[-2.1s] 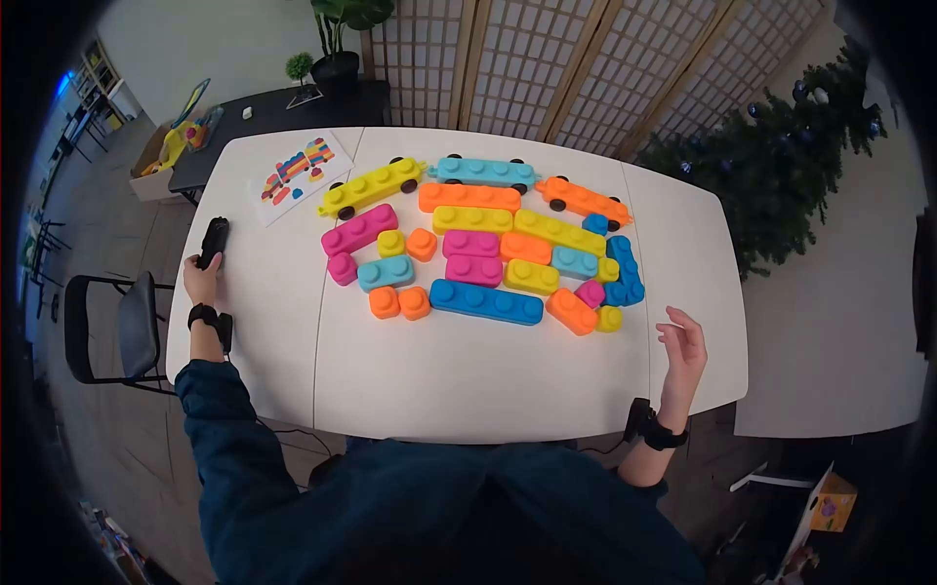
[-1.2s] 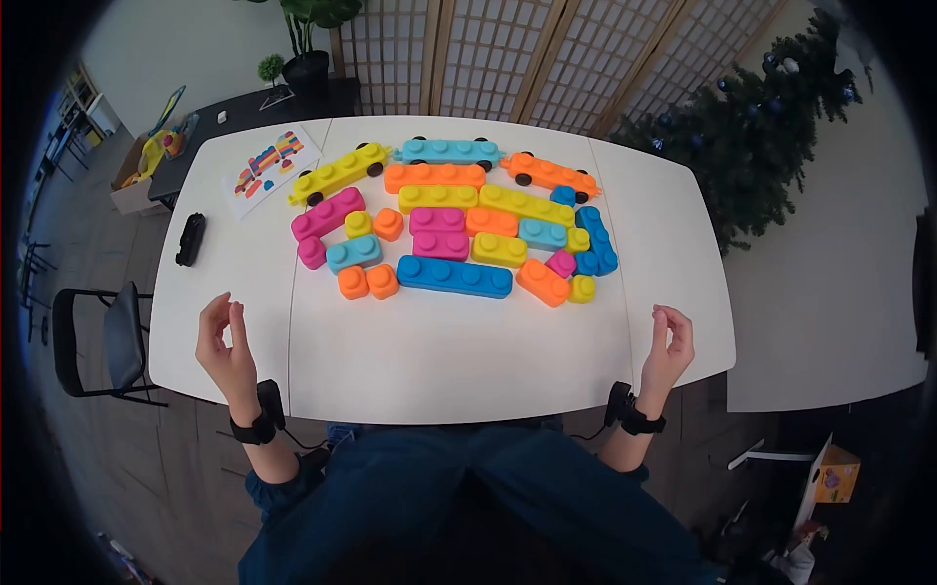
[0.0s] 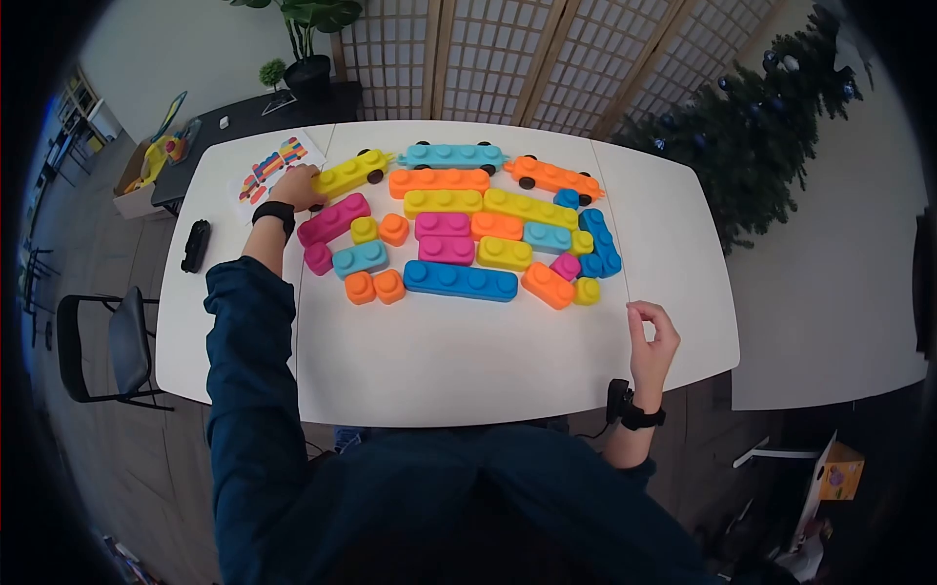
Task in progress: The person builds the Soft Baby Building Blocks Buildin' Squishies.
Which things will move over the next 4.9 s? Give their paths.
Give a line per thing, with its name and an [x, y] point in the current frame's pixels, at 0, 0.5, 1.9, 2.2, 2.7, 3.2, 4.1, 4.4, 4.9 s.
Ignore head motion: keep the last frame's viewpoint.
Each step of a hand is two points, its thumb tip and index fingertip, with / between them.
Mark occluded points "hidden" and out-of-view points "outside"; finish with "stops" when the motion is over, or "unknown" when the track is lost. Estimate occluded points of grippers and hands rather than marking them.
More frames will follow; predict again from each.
yellow wheeled base: [346, 177] [351, 208] [468, 315] stops
pink one-stud block: [318, 259] [318, 259] [318, 259] [318, 259] [318, 257] [334, 265] [423, 314] stops
left hand: [323, 197]/[318, 171] [315, 243]/[312, 197] [414, 329]/[421, 299] [411, 328]/[419, 300] [325, 269]/[306, 234] [338, 279]/[321, 249] [422, 328]/[424, 297] [422, 327]/[423, 297] [322, 237]/[308, 205]
right hand: [631, 308]/[634, 305] [626, 306]/[626, 303] [517, 317]/[520, 299] stops

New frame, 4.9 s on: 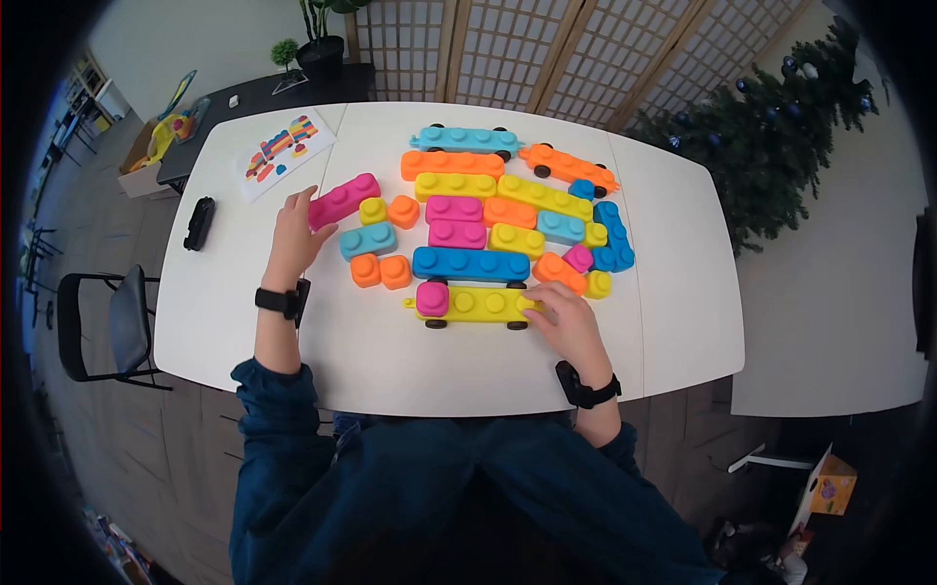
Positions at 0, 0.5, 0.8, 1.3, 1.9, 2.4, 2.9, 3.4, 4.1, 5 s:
yellow wheeled base: [476, 304] [477, 304] [479, 307] [478, 315] [475, 320] [475, 320] [477, 320] [477, 319] [470, 319] [465, 321]
pink three-stud block: [343, 200] [333, 185] [473, 270] [506, 292] [494, 301] [492, 301] [496, 301] [496, 302] [489, 301] [486, 300]
yellow one-stud block: [373, 211] [373, 211] [373, 211] [373, 211] [373, 211] [373, 211] [373, 211] [373, 211] [405, 234] [452, 296]
left hand: [329, 217]/[317, 184] [321, 215]/[303, 184] [436, 294]/[439, 243] [429, 317]/[433, 270] [429, 312]/[434, 282] [431, 313]/[433, 283] [431, 313]/[435, 282] [368, 219]/[365, 197] [400, 247]/[399, 213] [448, 303]/[455, 276]
right hand: [526, 309]/[528, 292] [527, 310]/[531, 284] [519, 299]/[528, 248] [529, 313]/[531, 272] [508, 313]/[509, 283] [504, 315]/[507, 284] [526, 308]/[528, 282] [525, 307]/[528, 284] [515, 311]/[524, 277] [507, 314]/[513, 281]

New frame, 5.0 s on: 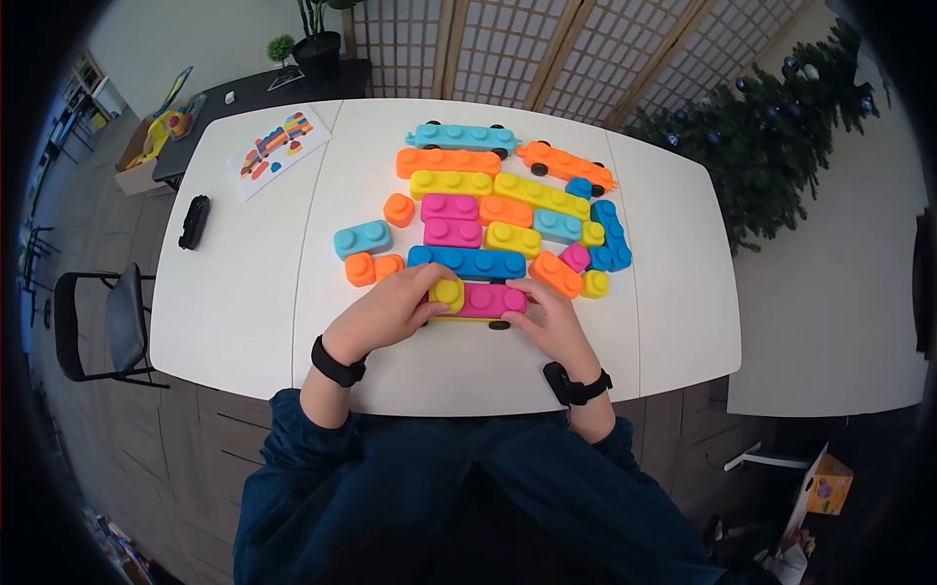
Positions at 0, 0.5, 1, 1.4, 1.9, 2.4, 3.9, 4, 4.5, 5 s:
pink three-stud block: [482, 300] [480, 301] [478, 301] [476, 301] [480, 304] [476, 314] [470, 315] [471, 316] hidden hidden
light blue two-stud block: [363, 240] [363, 240] [363, 240] [360, 236] [484, 265] [500, 292] stops
orange one-stud block: [360, 269] [360, 269] [360, 269] [360, 269] [360, 269] [360, 269] [360, 269] [360, 269] [373, 245] [467, 290]
left hand: [443, 303]/[450, 276] [448, 313]/[450, 274] [385, 255]/[374, 209] [344, 239]/[339, 220] [455, 272]/[458, 237] [430, 315]/[433, 272] [385, 285]/[388, 237] [362, 276]/[365, 231] [373, 259]/[367, 219] [463, 310]/[474, 266]
right hand: [502, 314]/[509, 281] [500, 314]/[506, 280] [502, 314]/[509, 280] [501, 313]/[508, 280] [492, 285]/[498, 236] [513, 306]/[517, 269] [509, 313]/[510, 277] [507, 314]/[510, 277] [497, 313]/[503, 272] [489, 316]/[496, 270]

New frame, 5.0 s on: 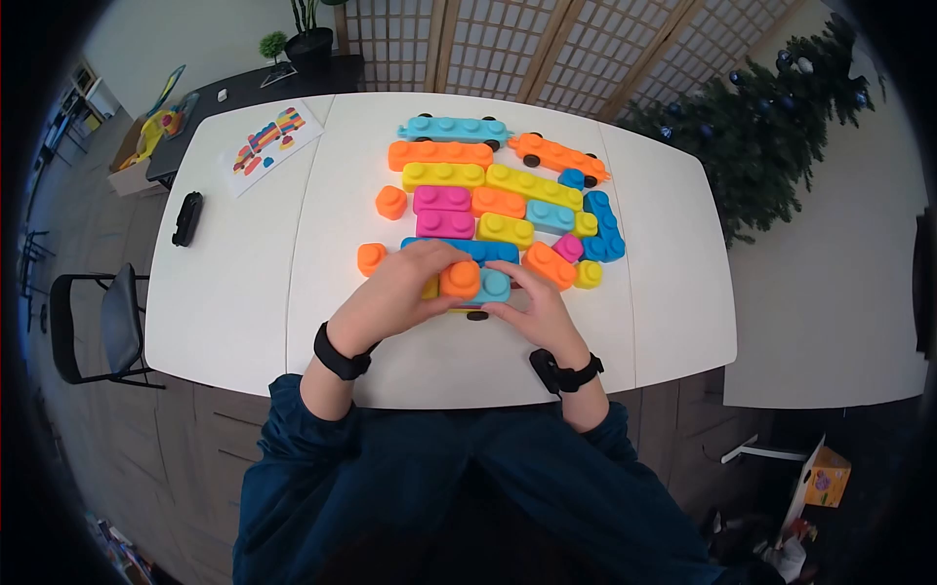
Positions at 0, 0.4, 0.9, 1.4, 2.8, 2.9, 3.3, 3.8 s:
yellow wheeled base: [452, 310] [456, 310] [433, 310] [438, 313] [429, 310] [428, 310] [413, 309] [341, 208]
pink one-stud block: [389, 287] [386, 287] [383, 288] hidden [380, 290] [382, 290] [365, 296] [297, 209]
pink three-stud block: hidden hidden [448, 304] hidden [444, 305] [443, 305] [424, 306] [347, 194]
yellow one-stud block: [429, 290] [425, 289] [417, 284] hidden [412, 284] [412, 283] [387, 286] [308, 193]
light blue two-stud block: [488, 287] [485, 286] [482, 288] [478, 297] [467, 301] [466, 301] [446, 299] [354, 177]
orange one-stud block: [460, 279] [459, 280] [456, 279] [453, 286] [451, 278] [451, 278] [426, 278] [331, 163]
orange one-stud block: [372, 259] [372, 259] [370, 258] [484, 253] [489, 280] [490, 280] [468, 276] [359, 144]
left hand: [456, 300]/[466, 255] [450, 303]/[461, 254] [365, 272]/[366, 237] [468, 272]/[480, 218] [394, 313]/[400, 269] [396, 311]/[401, 271] [384, 308]/[385, 274] [317, 221]/[301, 193]
right hand: [482, 306]/[488, 260] [482, 307]/[487, 262] [478, 306]/[486, 259] [485, 284]/[498, 221] [481, 309]/[489, 268] [480, 309]/[487, 269] [470, 306]/[473, 266] [478, 296]/[479, 272]

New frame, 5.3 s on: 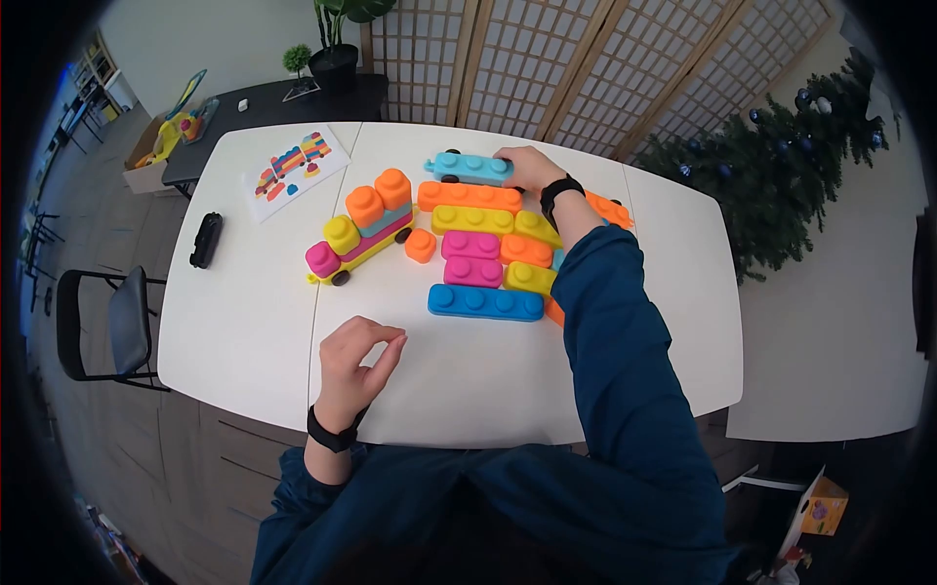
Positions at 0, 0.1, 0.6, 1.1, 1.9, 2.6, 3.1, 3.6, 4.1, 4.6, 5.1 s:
light blue wheeled base: [480, 168] [480, 167] [523, 248] [493, 344] [496, 348] [488, 350] [488, 348] [490, 353] [487, 362] stops
orange four-stud block: [468, 197] [468, 197] [468, 197] [468, 197] [468, 197] [471, 197] [507, 186] [502, 322] [490, 343] stops
left hand: [398, 335]/[397, 332] [398, 335]/[397, 332] [424, 335]/[410, 284] [451, 365]/[455, 316] [449, 363]/[459, 327] [440, 350]/[449, 331] [441, 352]/[448, 328] [437, 335]/[440, 291] [435, 351]/[436, 316] stops
right hand: [502, 181]/[493, 157] [501, 181]/[492, 156] [564, 276]/[554, 227] [525, 360]/[520, 325] [541, 326]/[549, 291] [509, 199]/[509, 186] [548, 190]/[552, 174] [556, 331]/[561, 304] [538, 350]/[543, 327] stops

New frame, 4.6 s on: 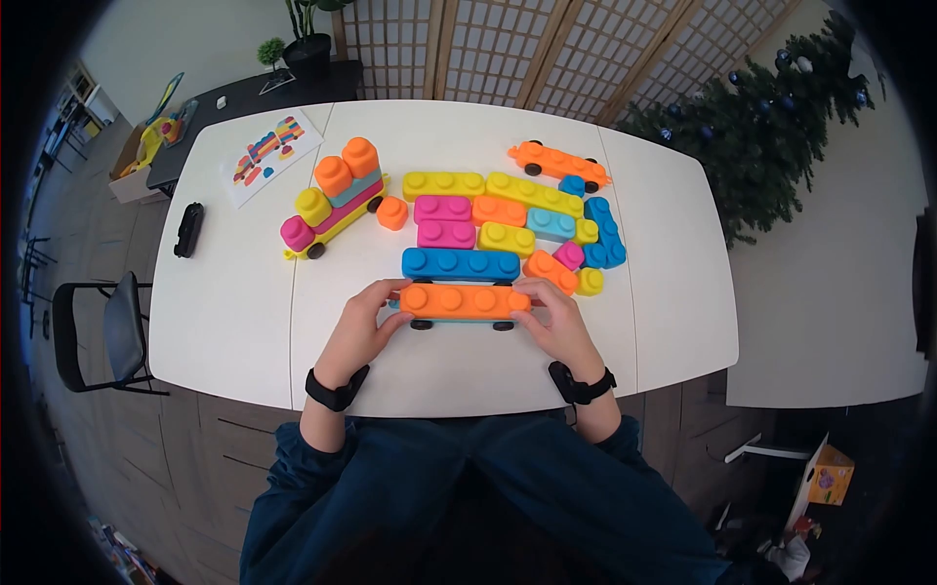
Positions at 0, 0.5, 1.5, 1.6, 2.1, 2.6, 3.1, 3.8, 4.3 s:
dark blue one-stud block: [596, 256] [596, 256] [596, 256] [598, 255] [589, 247] [444, 298] [414, 295] [416, 294] [408, 293]
left hand: [411, 314]/[409, 279] [412, 312]/[409, 276] [416, 311]/[415, 276] [417, 312]/[415, 276] [418, 312]/[412, 268] [445, 319]/[448, 267] [417, 313]/[415, 270] [421, 314]/[416, 273] [417, 305]/[412, 270]
right hand: [512, 310]/[517, 286] [513, 310]/[519, 285] [586, 252]/[598, 240] [597, 253]/[606, 238] [586, 251]/[600, 237] [449, 309]/[458, 277] [496, 311]/[499, 288] [495, 309]/[496, 285] [489, 309]/[490, 287]

